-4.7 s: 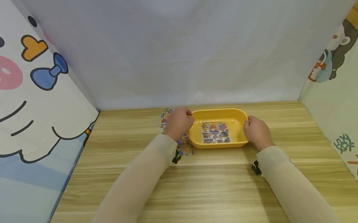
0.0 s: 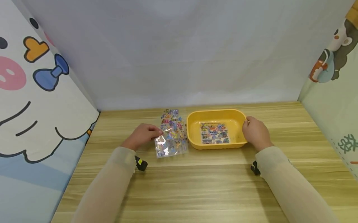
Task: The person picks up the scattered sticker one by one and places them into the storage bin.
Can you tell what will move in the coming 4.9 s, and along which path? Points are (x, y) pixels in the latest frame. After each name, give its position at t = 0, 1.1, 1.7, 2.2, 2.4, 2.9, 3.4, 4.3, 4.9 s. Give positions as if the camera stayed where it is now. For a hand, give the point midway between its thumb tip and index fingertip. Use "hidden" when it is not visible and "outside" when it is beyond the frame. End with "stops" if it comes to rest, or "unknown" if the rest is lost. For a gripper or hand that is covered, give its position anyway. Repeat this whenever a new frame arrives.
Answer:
clear sticker sheet with blue cartoon figures: (171, 142) (191, 128) (208, 117) (213, 117) (213, 118) (214, 119) (220, 126) stops
left hand: (162, 132) (180, 121) (195, 112) (200, 111) (200, 112) (202, 113) (198, 111) (177, 109) (166, 112)

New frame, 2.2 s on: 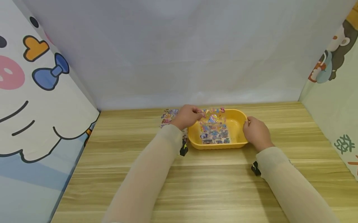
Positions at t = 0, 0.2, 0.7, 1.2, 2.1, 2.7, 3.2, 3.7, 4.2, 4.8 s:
clear sticker sheet with blue cartoon figures: (213, 123) (213, 124) (214, 125) (220, 133) stops
left hand: (200, 116) (200, 117) (202, 118) (198, 115) (177, 112) (166, 115) (162, 121) (160, 120) (160, 124) (162, 125)

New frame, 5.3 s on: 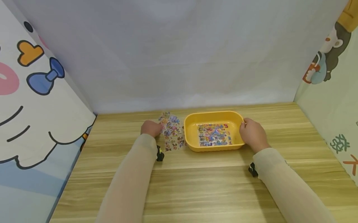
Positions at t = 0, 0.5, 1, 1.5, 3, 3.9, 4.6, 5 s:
clear sticker sheet with square pictures: (167, 121) (166, 121) (166, 120) (167, 118) (184, 119) (207, 120) (210, 124) (207, 131)
left hand: (159, 127) (159, 129) (159, 128) (160, 126) (177, 127) (198, 129) (203, 132) (197, 127)

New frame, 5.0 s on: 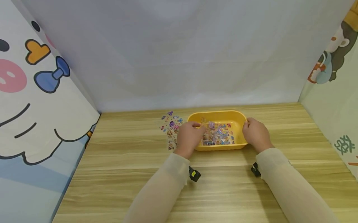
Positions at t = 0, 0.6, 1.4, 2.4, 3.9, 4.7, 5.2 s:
clear sticker sheet with purple and pink ponies: (172, 122) (172, 122) (172, 122) (172, 121) (169, 120) (167, 111) (174, 110)
left hand: (200, 126) (187, 123) (162, 114) (158, 124) (156, 126) (155, 114) (162, 115)

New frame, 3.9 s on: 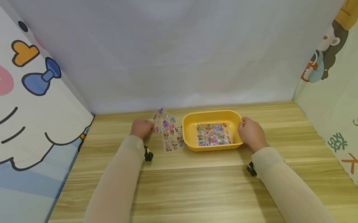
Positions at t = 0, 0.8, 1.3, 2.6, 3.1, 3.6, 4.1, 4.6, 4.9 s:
clear sticker sheet with purple and pink ponies: (164, 121) (161, 111) (169, 110) (204, 121) (210, 123) (213, 125) (211, 129) (219, 133) (219, 133)
left hand: (151, 127) (150, 115) (157, 116) (190, 128) (197, 130) (199, 130) (199, 130) (189, 126) (186, 126)

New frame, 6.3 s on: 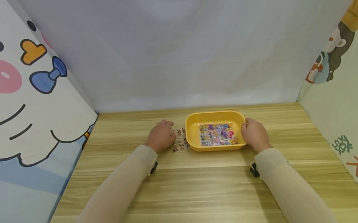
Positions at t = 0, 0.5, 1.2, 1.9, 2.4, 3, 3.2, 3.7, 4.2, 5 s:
clear sticker sheet with small brown figures: (180, 140) (180, 140) (179, 139) (179, 137) (178, 134) (176, 132) (175, 132) (173, 128) (173, 122) (184, 115)
left hand: (172, 128) (173, 128) (171, 130) (167, 131) (166, 129) (163, 129) (162, 129) (160, 128) (158, 127) (173, 128)

